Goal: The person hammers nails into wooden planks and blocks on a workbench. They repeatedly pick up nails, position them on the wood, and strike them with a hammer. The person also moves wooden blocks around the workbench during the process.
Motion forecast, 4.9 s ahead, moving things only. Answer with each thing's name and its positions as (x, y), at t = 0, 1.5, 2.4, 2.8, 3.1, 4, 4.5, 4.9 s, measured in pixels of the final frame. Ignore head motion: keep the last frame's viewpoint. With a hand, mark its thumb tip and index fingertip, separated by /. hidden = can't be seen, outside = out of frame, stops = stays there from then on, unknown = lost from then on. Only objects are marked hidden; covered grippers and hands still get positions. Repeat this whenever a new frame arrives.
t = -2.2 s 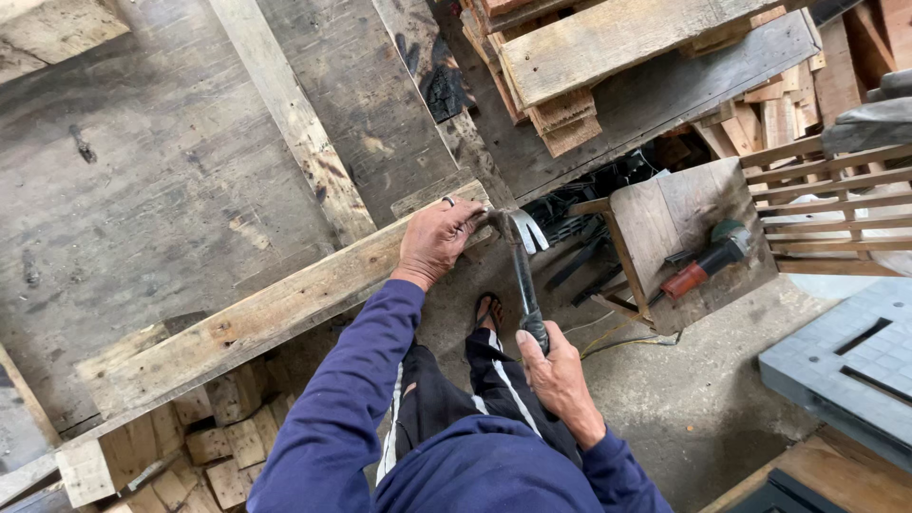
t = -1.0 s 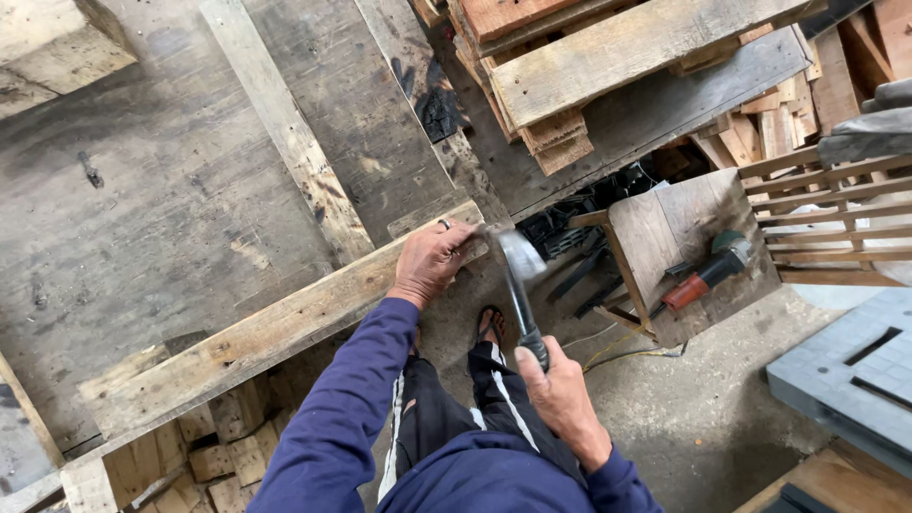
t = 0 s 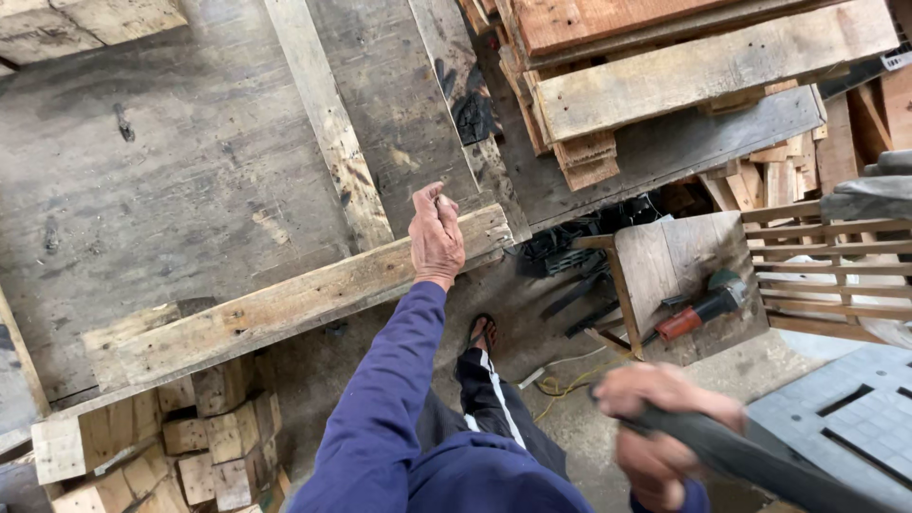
claw hammer with black taped handle: (755, 463) (536, 305) (520, 306) (525, 307) (516, 308) (542, 298) (595, 265) (548, 285)
handful of dark nails: (436, 205) (399, 201) (397, 219) (417, 245) (406, 251) (442, 218) hidden hidden
left hand: (443, 199)/(440, 188) (413, 181)/(410, 187) (377, 185)/(386, 195) (408, 214)/(418, 219) (416, 217)/(423, 220) (453, 214)/(458, 196) (401, 192)/(405, 183) (409, 194)/(407, 179)
right hand: (669, 446)/(663, 402) (537, 343)/(540, 350) (519, 347)/(525, 359) (519, 353)/(521, 364) (510, 344)/(518, 355) (529, 334)/(530, 338) (577, 314)/(563, 314) (540, 322)/(535, 331)

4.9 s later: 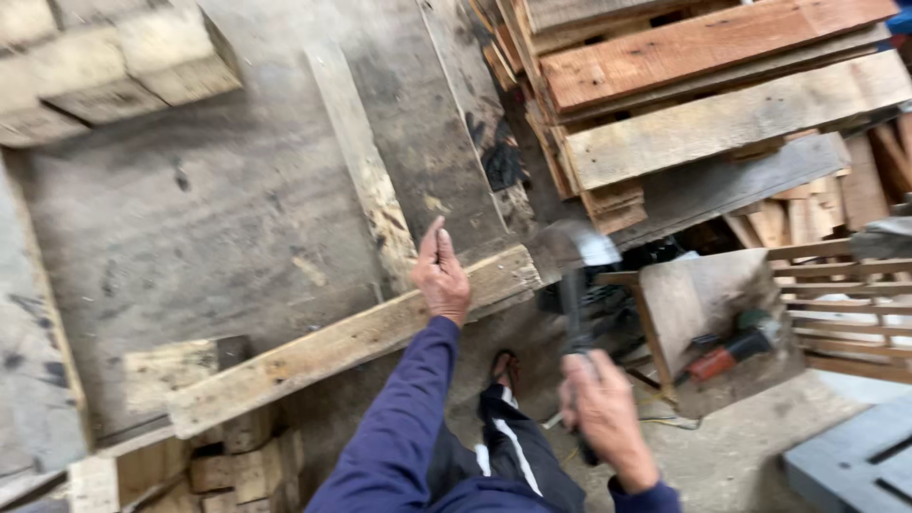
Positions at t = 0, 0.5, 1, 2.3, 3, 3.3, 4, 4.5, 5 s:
claw hammer with black taped handle: (574, 321) (548, 321) (543, 330) (444, 419) (181, 294) stops
long pale wooden plank: (353, 339) (353, 339) (353, 339) (353, 339) (353, 339) (353, 339) (329, 340) (306, 348) (317, 337)
pale wooden block: (174, 370) (174, 370) (174, 370) (174, 370) (157, 369) (187, 362) (188, 364) (192, 362) (205, 352)
left hand: (441, 232)/(440, 217) (434, 241)/(430, 225) (427, 279)/(432, 275) (219, 424)/(226, 426) (102, 392)/(121, 381) (130, 409)/(142, 397) (121, 426)/(129, 396) (129, 442)/(107, 395) (156, 449)/(134, 382)
right hand: (569, 359)/(564, 367) (544, 363)/(545, 375) (543, 368)/(547, 381) (445, 462)/(455, 454) (148, 474)/(142, 471) (231, 440)/(258, 387) (269, 398)/(224, 395) (299, 393)/(267, 372) (321, 378)/(289, 382)

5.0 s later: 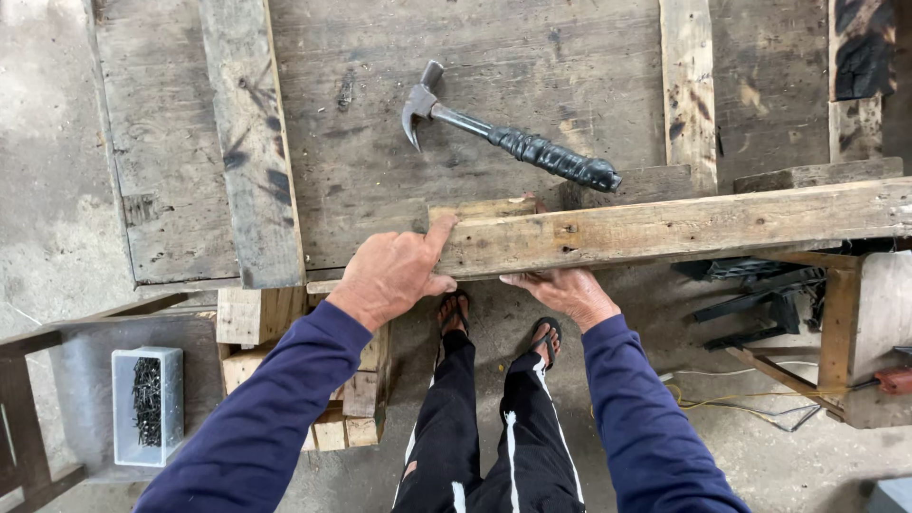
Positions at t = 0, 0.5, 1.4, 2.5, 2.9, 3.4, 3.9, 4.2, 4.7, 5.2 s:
claw hammer with black taped handle: (503, 138) (503, 138) (503, 138) (503, 138) (540, 122) (585, 323) (583, 329) (584, 326) stops
long pale wooden plank: (677, 228) (678, 234) (679, 223) (708, 219) stops
pale wooden block: (484, 211) (482, 219) (491, 200) (518, 199) stops
handful of dark nails: hidden hidden hidden hidden hidden hidden (418, 283) (438, 288) (485, 278) (525, 218)
left hand: (451, 294)/(440, 217) (454, 297)/(443, 220) (456, 252)/(442, 244) (463, 259)/(445, 241) (460, 252)/(441, 231) (465, 247)/(447, 227) (414, 237)/(429, 254) (427, 252)/(443, 236) (476, 243)/(485, 248) (553, 219)/(549, 212)
right hand: (540, 279)/(504, 273) (537, 282)/(498, 276) (534, 266)/(505, 258) (582, 160)/(599, 110) (573, 166)/(588, 150) (587, 370)/(586, 383) (573, 375)/(572, 383) (572, 371)/(569, 379) (573, 367)/(567, 377) (583, 375)/(569, 381)

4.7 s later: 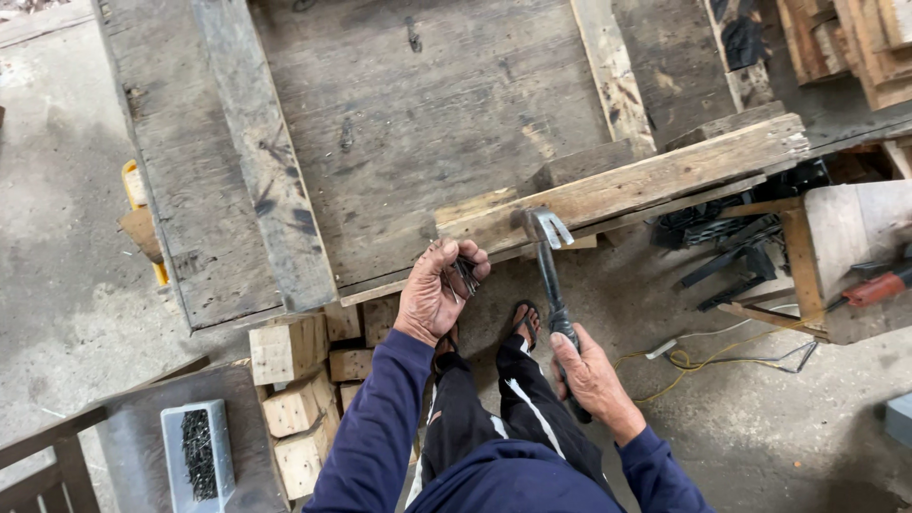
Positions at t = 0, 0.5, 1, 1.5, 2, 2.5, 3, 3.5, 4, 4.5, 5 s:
claw hammer with black taped handle: (554, 299) (560, 297) (567, 308) (568, 308) (579, 306) (558, 303) (555, 305) (553, 301) (560, 299) (557, 298) (587, 314)
handful of dark nails: (463, 274) (488, 223) (495, 231) (493, 234) (489, 235) hidden hidden hidden hidden hidden hidden
left hand: (450, 247)/(459, 250) (510, 219)/(507, 215) (505, 228)/(511, 216) (498, 236)/(514, 224) (502, 233)/(507, 221) (446, 171)/(447, 186) (458, 271)/(437, 238) (456, 269)/(441, 209) (456, 247)/(440, 253) (422, 213)/(422, 229) (423, 188)/(423, 207)
right hand: (556, 338)/(555, 350) (564, 342)/(556, 352) (571, 355)/(570, 367) (576, 356)/(576, 360) (571, 350)/(567, 358) (552, 341)/(551, 352) (548, 334)/(545, 346) (548, 334)/(542, 344) (554, 333)/(550, 344) (553, 331)/(549, 342) (581, 353)/(570, 352)

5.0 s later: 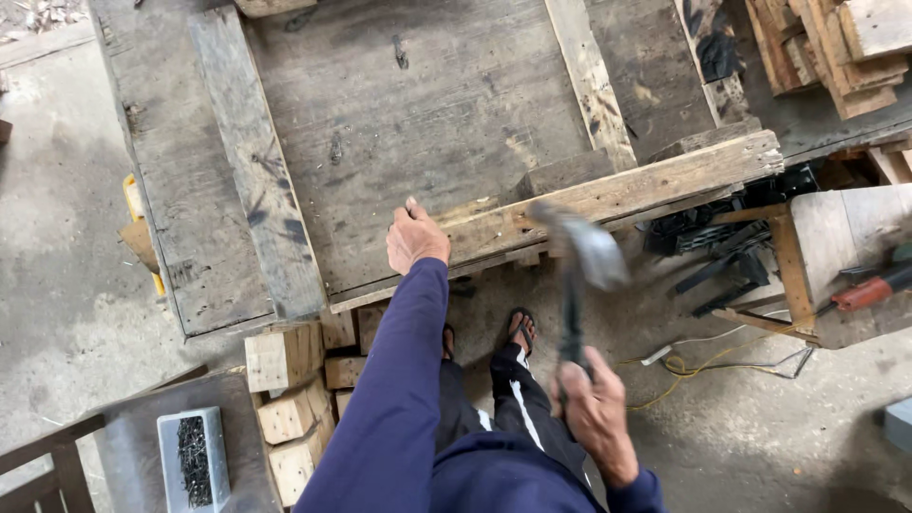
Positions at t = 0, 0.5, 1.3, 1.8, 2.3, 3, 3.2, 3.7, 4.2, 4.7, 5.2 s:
claw hammer with black taped handle: (573, 321) (703, 295) (544, 312) (552, 301) (545, 314) (558, 328) (549, 319) (527, 308) (537, 301) (552, 278) (551, 265)
handful of dark nails: hidden hidden hidden (409, 260) (424, 265) (423, 254) (428, 254) hidden hidden hidden hidden
left hand: (411, 198)/(412, 217) (412, 199)/(412, 215) (410, 205)/(398, 217) (396, 239)/(409, 241) (412, 241)/(428, 243) (435, 243)/(431, 240) (438, 243)/(432, 235) (444, 246)/(438, 238) (448, 287)/(422, 212) (454, 279)/(425, 210) (455, 279)/(425, 213)
right hand: (568, 360)/(558, 358) (683, 342)/(627, 336) (552, 337)/(552, 347) (553, 331)/(551, 344) (550, 351)/(552, 361) (558, 358)/(563, 368) (554, 349)/(562, 359) (535, 343)/(542, 348) (548, 338)/(552, 344) (555, 314)/(554, 328) (551, 307)/(545, 317)

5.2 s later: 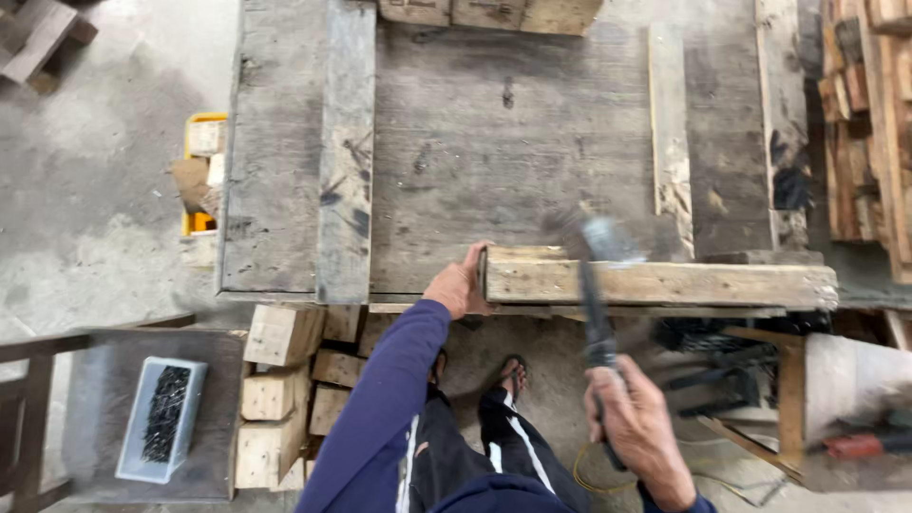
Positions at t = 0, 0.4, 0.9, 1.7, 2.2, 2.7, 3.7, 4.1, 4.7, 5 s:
claw hammer with black taped handle: (596, 328) (559, 351) (601, 352) (685, 190) stops
dark weathered wooden block: (644, 238) (644, 238) (644, 238) (623, 243) (600, 265) (611, 261) (645, 255) (622, 261) (615, 259) (636, 260)
left hand: (494, 309)/(487, 239) (486, 312)/(485, 245) (491, 303)/(453, 250) (570, 319)/(561, 287) (514, 324)/(512, 308) (530, 331)/(545, 318) (551, 319)/(543, 313) (555, 320)/(556, 289) (565, 317)/(562, 290) (571, 326)/(537, 331)
right hand: (595, 370)/(582, 376) (563, 387)/(565, 402) (606, 392)/(604, 392) (691, 358)/(689, 341) (623, 318)/(645, 286) (636, 328)/(657, 307) (631, 309)/(665, 247) (623, 316)/(651, 261) (620, 311)/(642, 262) (614, 327)/(652, 262)

